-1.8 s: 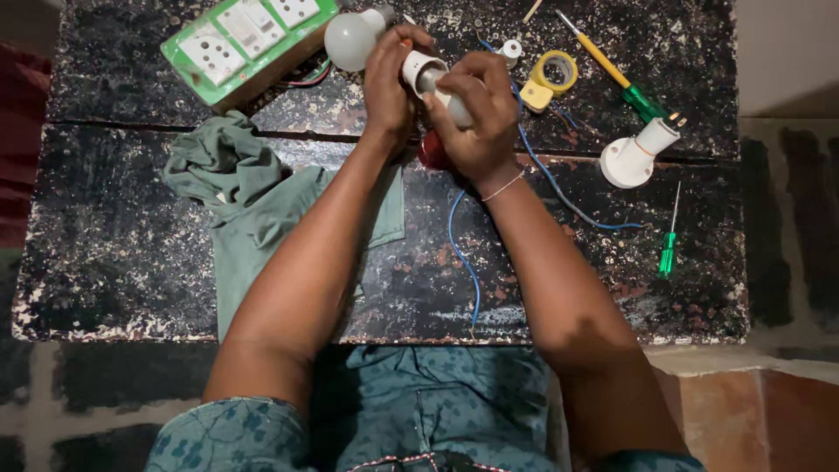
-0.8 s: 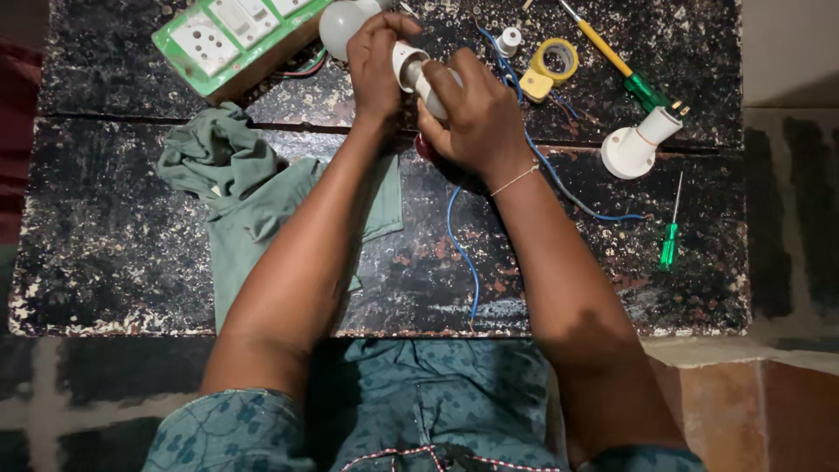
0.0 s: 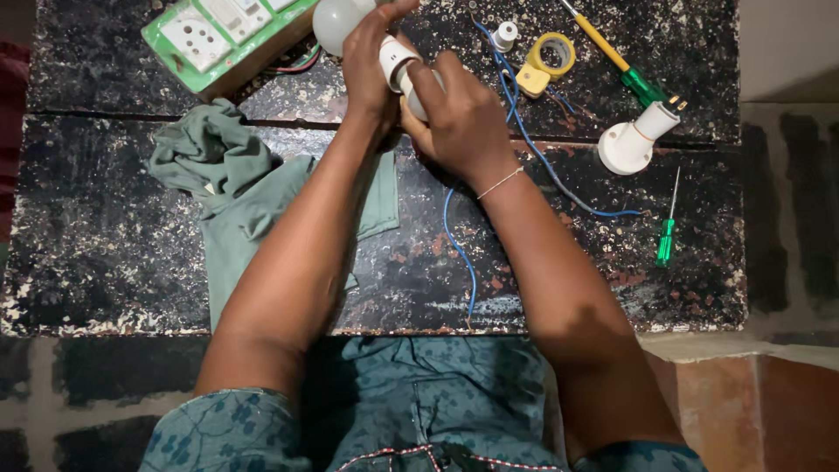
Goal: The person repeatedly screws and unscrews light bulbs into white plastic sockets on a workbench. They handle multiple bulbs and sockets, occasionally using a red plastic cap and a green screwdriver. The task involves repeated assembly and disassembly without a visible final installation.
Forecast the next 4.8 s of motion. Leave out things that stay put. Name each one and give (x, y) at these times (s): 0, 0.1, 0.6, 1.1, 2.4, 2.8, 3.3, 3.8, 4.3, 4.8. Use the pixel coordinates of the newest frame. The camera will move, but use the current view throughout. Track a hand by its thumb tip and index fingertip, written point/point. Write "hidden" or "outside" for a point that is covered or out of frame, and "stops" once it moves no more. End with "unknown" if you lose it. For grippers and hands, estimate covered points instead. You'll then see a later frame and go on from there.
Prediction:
white plastic bulb socket: (397, 62) (398, 63) (402, 59) (402, 46) (417, 78) (428, 69) (406, 56) (408, 53) (413, 59) (419, 71)
red plastic bulb socket: (420, 142) (420, 142) (420, 142) (420, 142) (420, 142) (420, 142) (429, 141) (479, 94) (600, 63) (587, 75)
left hand: (381, 14)/(406, 18) (381, 5)/(399, 24) (387, 2)/(396, 28) (373, 6)/(393, 11) (403, 24)/(417, 53) (396, 20)/(412, 48) (361, 12)/(392, 34) (364, 14)/(392, 37) (382, 15)/(403, 46) (397, 20)/(416, 49)
right hand: (404, 103)/(414, 68) (405, 106)/(412, 67) (398, 98)/(424, 67) (408, 84)/(437, 57) (400, 100)/(424, 53) (421, 71)/(435, 56) (422, 123)/(450, 81) (473, 93)/(485, 75) (597, 56)/(613, 55) (418, 111)/(449, 36)

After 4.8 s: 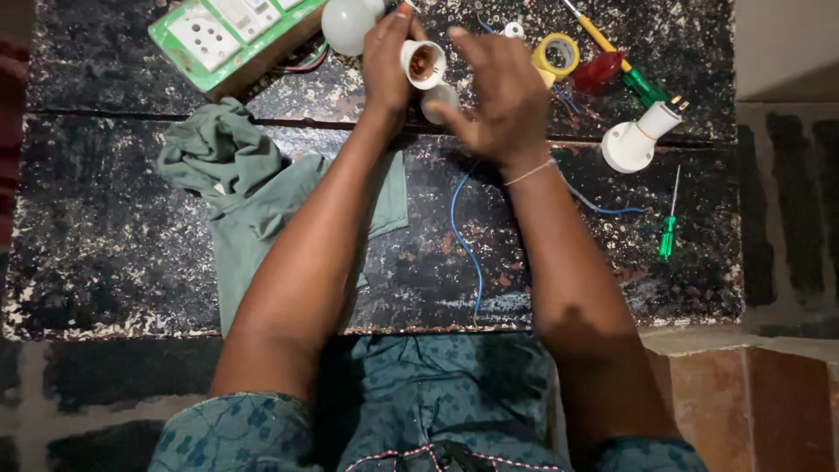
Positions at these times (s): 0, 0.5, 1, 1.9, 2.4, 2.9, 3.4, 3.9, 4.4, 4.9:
white plastic bulb socket: (422, 63) (427, 62) (393, 43) (413, 47) (418, 52) (423, 53) (424, 63) stops
small white light bulb: (439, 102) (432, 104) (427, 105) (452, 84) (454, 87) (448, 91) (448, 95) (437, 95) (434, 102) (446, 86)
left hand: (400, 10)/(419, 41) (390, 5)/(416, 36) (365, 0)/(387, 26) (390, 0)/(411, 25) (398, 8)/(421, 5) (406, 10)/(426, 4) (417, 25)/(433, 14) (397, 3)/(427, 51) (407, 14)/(425, 53) (396, 5)/(413, 43)
right hand: (424, 105)/(458, 29) (411, 90)/(434, 39) (411, 119)/(428, 66) (443, 92)/(460, 62) (443, 89)/(462, 60) (437, 95)/(453, 66) (434, 95)/(450, 67) (422, 94)/(440, 68) (413, 106)/(434, 71) (434, 80)/(449, 63)

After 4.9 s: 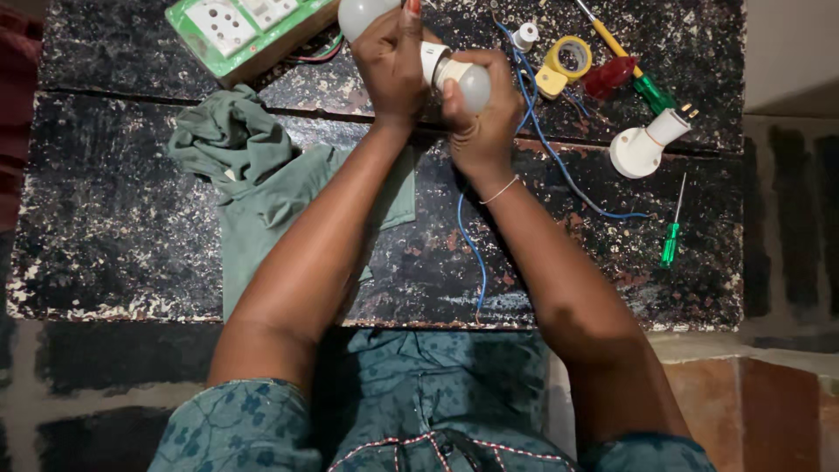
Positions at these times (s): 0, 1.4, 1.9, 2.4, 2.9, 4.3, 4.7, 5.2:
white plastic bulb socket: (433, 63) (443, 60) (430, 47) (424, 52) (443, 62) (447, 66) (450, 76) (451, 63)
small white light bulb: (465, 85) (483, 73) (470, 70) (458, 80) (470, 88) stops
left hand: (412, 3)/(426, 42) (414, 22)/(413, 42) (413, 3)/(430, 19) outside/(423, 33) outside/(446, 16) (436, 18)/(427, 38) (438, 31)/(427, 45) (428, 18)/(425, 31)
right hand: (446, 80)/(461, 64) (497, 49)/(476, 62) (444, 68)/(468, 44) (424, 82)/(449, 40) (433, 82)/(450, 51) (437, 86)/(453, 47) (423, 102)/(447, 59) (433, 89)/(455, 50)

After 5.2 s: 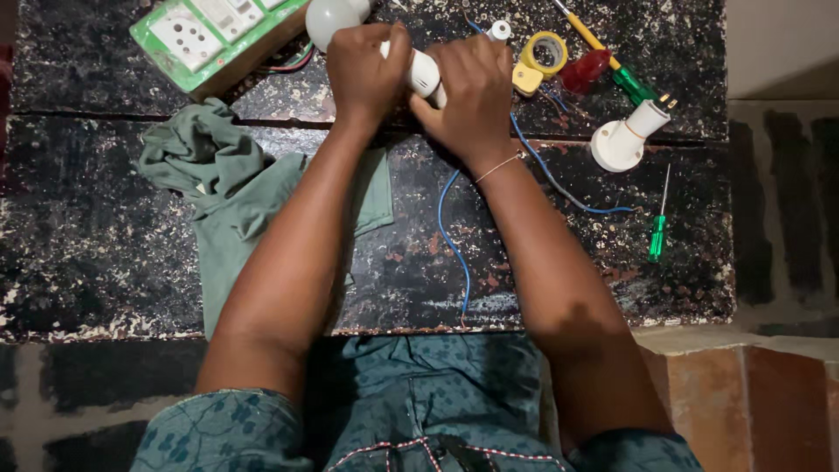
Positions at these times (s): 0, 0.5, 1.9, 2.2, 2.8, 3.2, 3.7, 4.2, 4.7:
white plastic bulb socket: (421, 71) (423, 86) (450, 33) (446, 38) (459, 59) stops
small white light bulb: (440, 96) hidden (490, 64) (479, 66) (478, 93) stops
large white LED bulb: (333, 20) (333, 20) (353, 13) (361, 5) (383, 4) (408, 6) (423, 10) (418, 28) (424, 63)
red plastic bulb socket: (585, 71) (585, 71) (585, 71) (585, 71) (585, 71) (585, 71) (596, 64) (571, 35) (474, 45)
left hand: (405, 27)/(403, 40) (420, 41)/(409, 52) (365, 8)/outside (379, 32)/outside (403, 14)/outside (381, 0)/outside (403, 7)/outside (399, 11)/outside (410, 34)/(450, 39)
right hand: (414, 97)/(432, 57) (414, 105)/(432, 68) (448, 68)/(473, 45) (451, 74)/(468, 51) (524, 28)/(540, 22) (615, 58)/(661, 17) (592, 71)/(614, 35) (585, 19)/outside (463, 42)/(504, 26)

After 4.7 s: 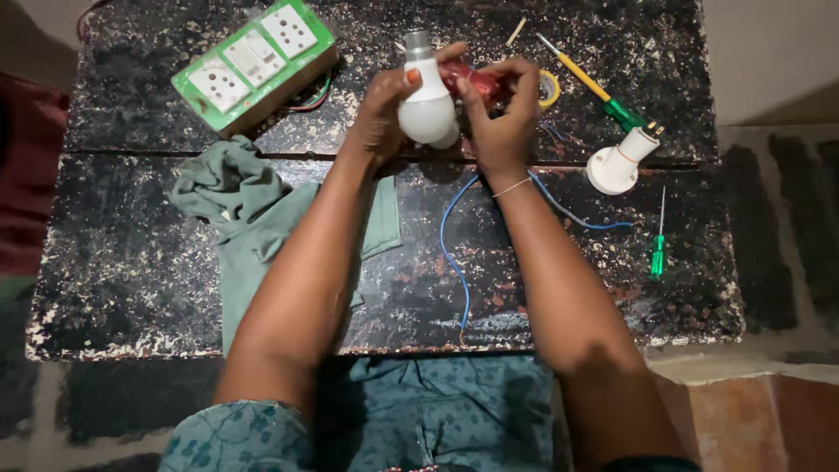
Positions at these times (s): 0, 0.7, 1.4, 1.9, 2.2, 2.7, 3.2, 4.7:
large white LED bulb: (425, 101) (423, 88) (420, 88) (438, 88) (469, 80) (434, 107) (433, 107) (409, 130)
red plastic bulb socket: (472, 83) (456, 66) (452, 55) (405, 45) (380, 40) (388, 51) (394, 54) (384, 84)
left hand: (412, 77)/(449, 78) (412, 71)/(438, 58) (416, 69)/(434, 56) (401, 57)/(406, 35) (353, 37)/(365, 12) (362, 50)/(373, 15) (371, 53)/(376, 18) (358, 49)/(376, 59)
right hand: (462, 81)/(498, 65) (454, 94)/(470, 74) (411, 126)/(437, 60) (425, 120)/(457, 61) (459, 119)/(485, 56) (429, 134)/(444, 83) (427, 131)/(439, 83) (391, 136)/(411, 104)

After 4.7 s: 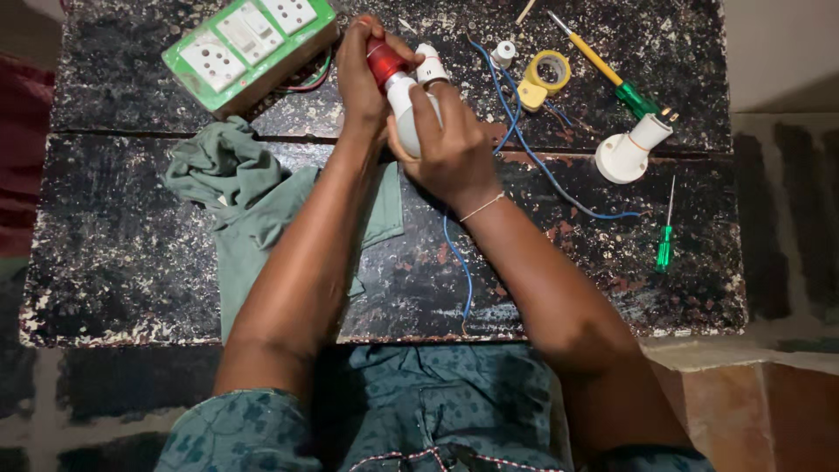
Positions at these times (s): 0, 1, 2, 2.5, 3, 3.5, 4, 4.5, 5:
large white LED bulb: (412, 111) (406, 109) (394, 120) (404, 120) (400, 100) (406, 106) (412, 107) (397, 94) (418, 92)
red plastic bulb socket: (385, 62) (374, 56) (370, 63) (375, 62) (369, 54) (372, 57) (375, 64) (354, 53) (362, 29)
left hand: (358, 22)/(378, 33) (354, 17)/(371, 23) (346, 26)/(363, 37) (352, 20)/(369, 31) (351, 24)/(364, 40) (353, 26)/(369, 40) (348, 31)/(370, 46) (324, 22)/(346, 22) (366, 25)/(392, 20)
right hand: (392, 118)/(415, 84) (392, 123)/(400, 83) (375, 131)/(398, 91) (378, 131)/(406, 89) (376, 123)/(411, 67) (385, 117)/(414, 77) (385, 117)/(418, 80) (381, 121)/(415, 68) (382, 124)/(433, 69)

